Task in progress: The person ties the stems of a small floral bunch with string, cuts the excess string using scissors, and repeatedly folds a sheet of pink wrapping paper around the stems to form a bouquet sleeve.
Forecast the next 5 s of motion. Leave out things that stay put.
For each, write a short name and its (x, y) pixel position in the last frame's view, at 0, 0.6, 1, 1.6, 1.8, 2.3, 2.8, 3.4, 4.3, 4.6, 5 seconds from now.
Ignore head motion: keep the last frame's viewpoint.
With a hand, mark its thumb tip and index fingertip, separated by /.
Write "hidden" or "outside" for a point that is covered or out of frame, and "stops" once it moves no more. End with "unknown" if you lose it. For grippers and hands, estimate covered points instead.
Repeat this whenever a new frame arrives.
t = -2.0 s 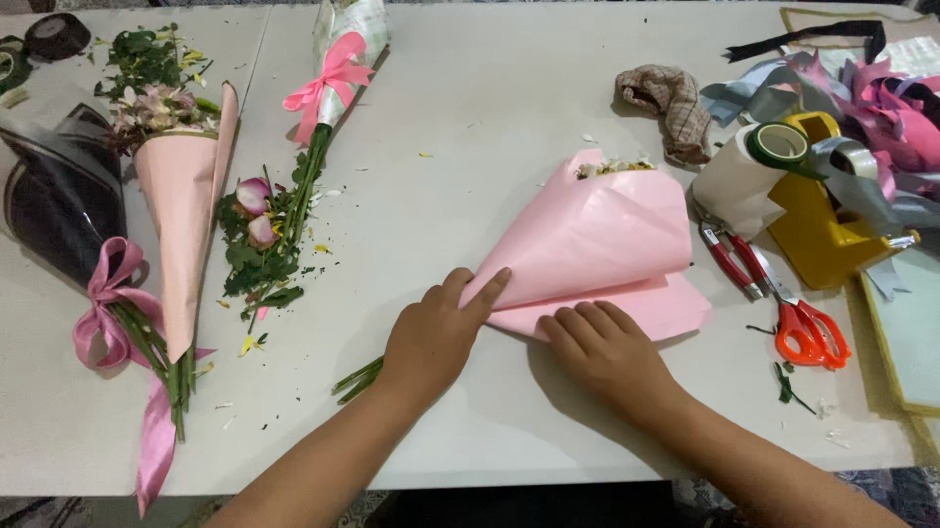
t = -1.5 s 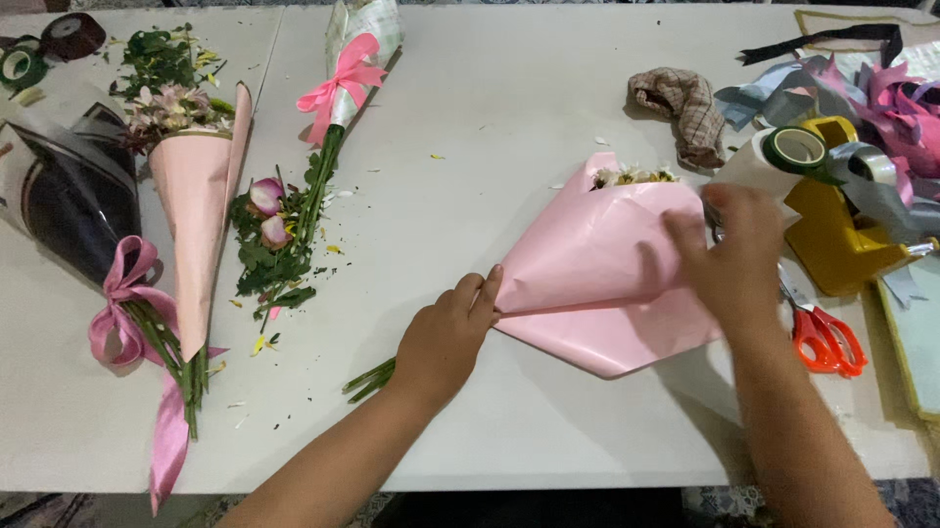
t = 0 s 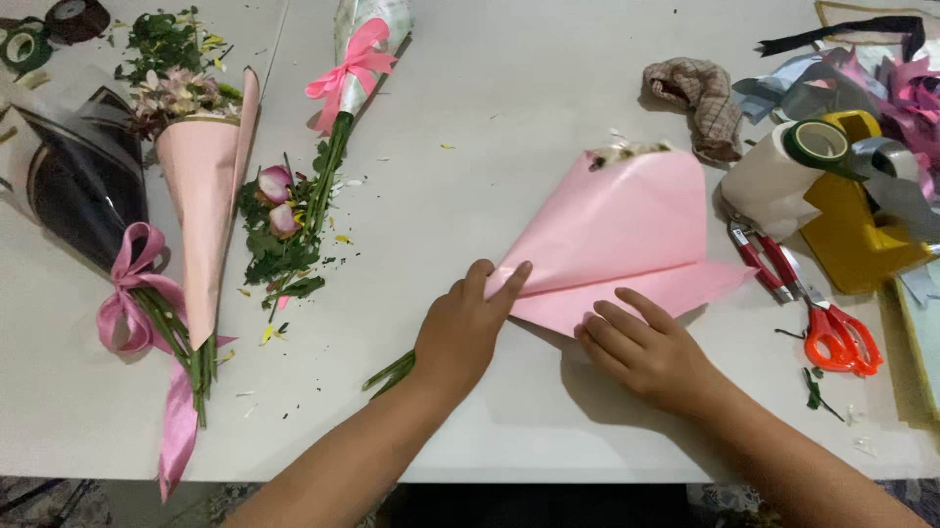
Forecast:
white flower bouquet in pink wrapping paper: (611, 241) (629, 262) (626, 261) (636, 258) (639, 258) (638, 256) (626, 248) (517, 94) (590, 194) (570, 232) (629, 274)
left hand: (481, 314)/(521, 268) (513, 328)/(534, 290) (516, 332)/(535, 296) (520, 332)/(540, 299) (520, 332)/(541, 301) (520, 328)/(543, 296) (516, 311)/(550, 270) (448, 224)/(444, 285) (512, 331)/(511, 321) (523, 355)/(500, 332) (490, 405)/(499, 372)
right hand: (587, 338)/(580, 337) (593, 259)/(591, 255) (587, 250)/(589, 237) (556, 327)/(543, 282) (557, 323)/(551, 266) (569, 294)/(577, 240) (584, 277)/(591, 225) (740, 237)/(767, 189) (599, 307)/(603, 230) (631, 272)/(630, 225) (852, 170)/(769, 101)

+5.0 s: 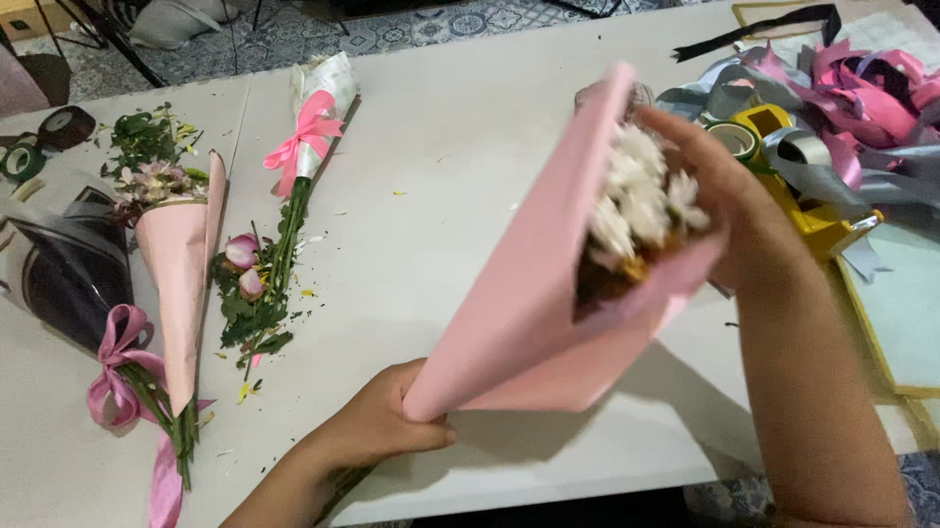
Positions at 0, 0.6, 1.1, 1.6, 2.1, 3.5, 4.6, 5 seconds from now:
white flower bouquet in pink wrapping paper: (551, 293) (555, 319) (556, 328) (558, 314) (492, 265) (504, 268) stops
left hand: (449, 434)/(457, 401) (449, 447)/(459, 420) (451, 461)/(464, 432) (460, 453)/(475, 416) (428, 423)/(411, 395) (477, 373)/(474, 344) (471, 375)/(476, 345) (472, 376)/(476, 325)
right hand: (703, 179)/(647, 122) (631, 222)/(620, 187) (623, 227)/(614, 207) (655, 183)/(629, 132) (688, 216)/(690, 183) (498, 264)/(499, 272) (509, 310)/(494, 268) (507, 348)/(492, 308)

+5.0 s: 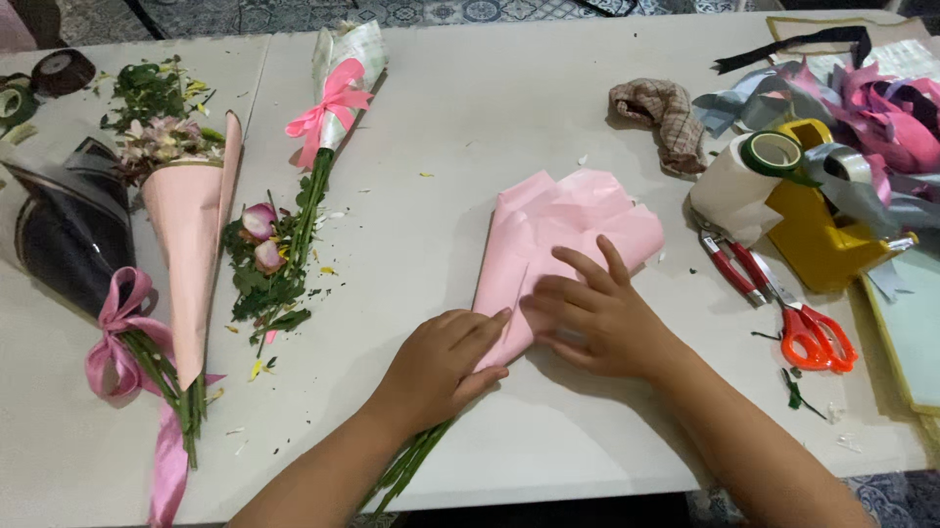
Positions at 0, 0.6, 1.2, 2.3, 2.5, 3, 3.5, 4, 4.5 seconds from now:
white flower bouquet in pink wrapping paper: (543, 264) (550, 271) (534, 261) (543, 262) (555, 267) (589, 283) (585, 302) (589, 300) (599, 299)
left hand: (504, 368)/(511, 316) (497, 375)/(499, 332) (471, 342)/(469, 284) (470, 338)/(491, 298) (477, 344)/(498, 303) (504, 374)/(543, 333) (469, 388)/(527, 337) (472, 391)/(527, 342) (534, 375)/(510, 319)
right hand: (538, 342)/(527, 300) (589, 384)/(574, 371) (581, 383)/(564, 374) (588, 384)/(573, 374) (588, 392)/(575, 380) (586, 393)/(575, 376) (620, 291)/(620, 270) (630, 276)/(628, 223) (632, 377)/(646, 387)

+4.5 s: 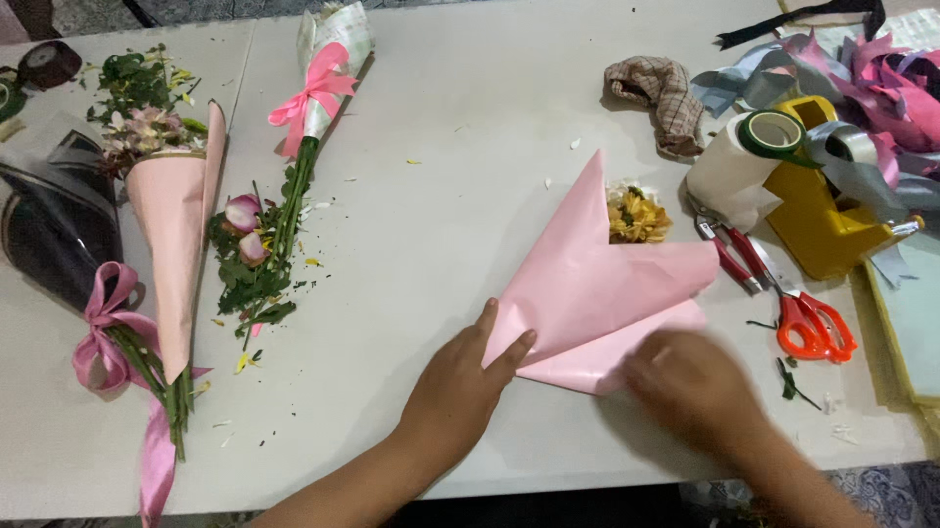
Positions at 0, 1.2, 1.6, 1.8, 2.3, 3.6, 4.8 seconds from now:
white flower bouquet in pink wrapping paper: (592, 283) (492, 183) (547, 214) (564, 228) (565, 222) (591, 229) (606, 233)
left hand: (525, 361)/(501, 305) (432, 258)/(423, 245) (461, 302)/(461, 256) (476, 323)/(497, 277) (470, 314)/(453, 273) (500, 315)/(496, 270) (521, 324)/(505, 277)
right hand: (627, 363)/(641, 372) (534, 326)/(530, 307) (534, 326)/(531, 311) (548, 320)/(551, 320) (560, 312)/(550, 305) (570, 319)/(574, 322) (560, 276)/(568, 275)

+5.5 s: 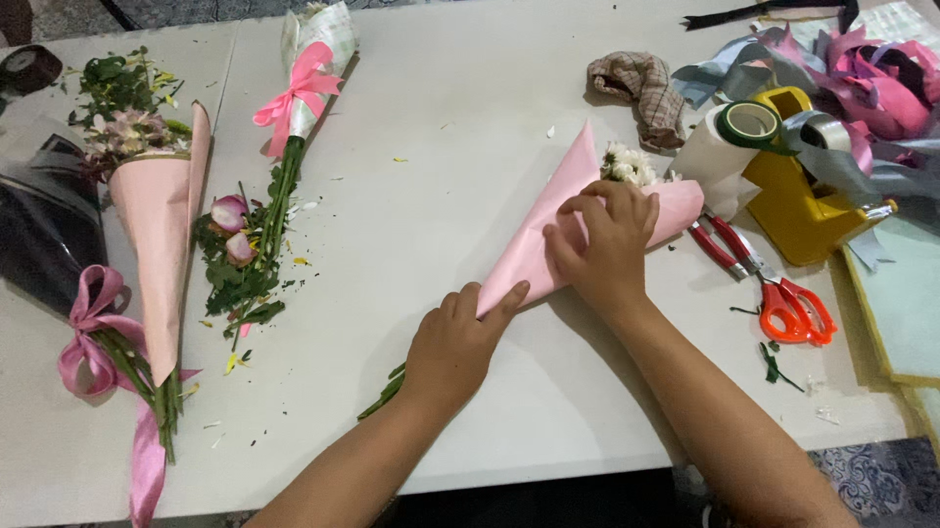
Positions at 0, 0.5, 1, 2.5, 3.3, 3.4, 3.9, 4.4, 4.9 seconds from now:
white flower bouquet in pink wrapping paper: (573, 227) (555, 220) (519, 210) (540, 220) (523, 250) (519, 255) (519, 250) (519, 266) (532, 250)
left hand: (484, 328)/(519, 290) (473, 324)/(490, 278) (452, 318)/(466, 274) (468, 314)/(461, 267) (444, 373)/(495, 313) (445, 382)/(487, 320) (455, 364)/(480, 312) (468, 403)/(472, 341) (469, 387)/(484, 329)
right hand: (550, 225)/(566, 215) (689, 199)/(702, 190) (899, 329)/(915, 321) (481, 301)/(493, 288) (520, 264)/(523, 262) (513, 265)/(519, 264) (523, 271)/(535, 273) (516, 274)/(543, 275) (530, 268)/(535, 268)

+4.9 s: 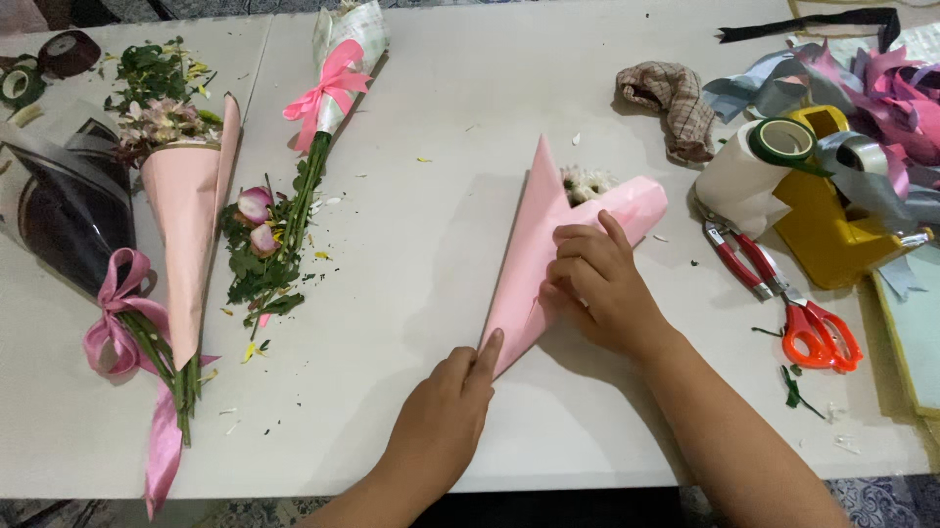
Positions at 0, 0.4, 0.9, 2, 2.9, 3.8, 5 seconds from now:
grey-blue satin ribbon: (875, 195) (875, 195) (875, 195) (875, 195) (875, 195) outside outside
left hand: (481, 394)/(499, 336) (473, 393)/(515, 336) (457, 384)/(509, 336) (467, 372)/(503, 351) (459, 382)/(509, 333) stops
right hand: (550, 279)/(555, 279) (545, 274)/(557, 275) (532, 264)/(543, 269) (524, 302)/(537, 311) (586, 238)/(607, 209) outside outside/(932, 235)

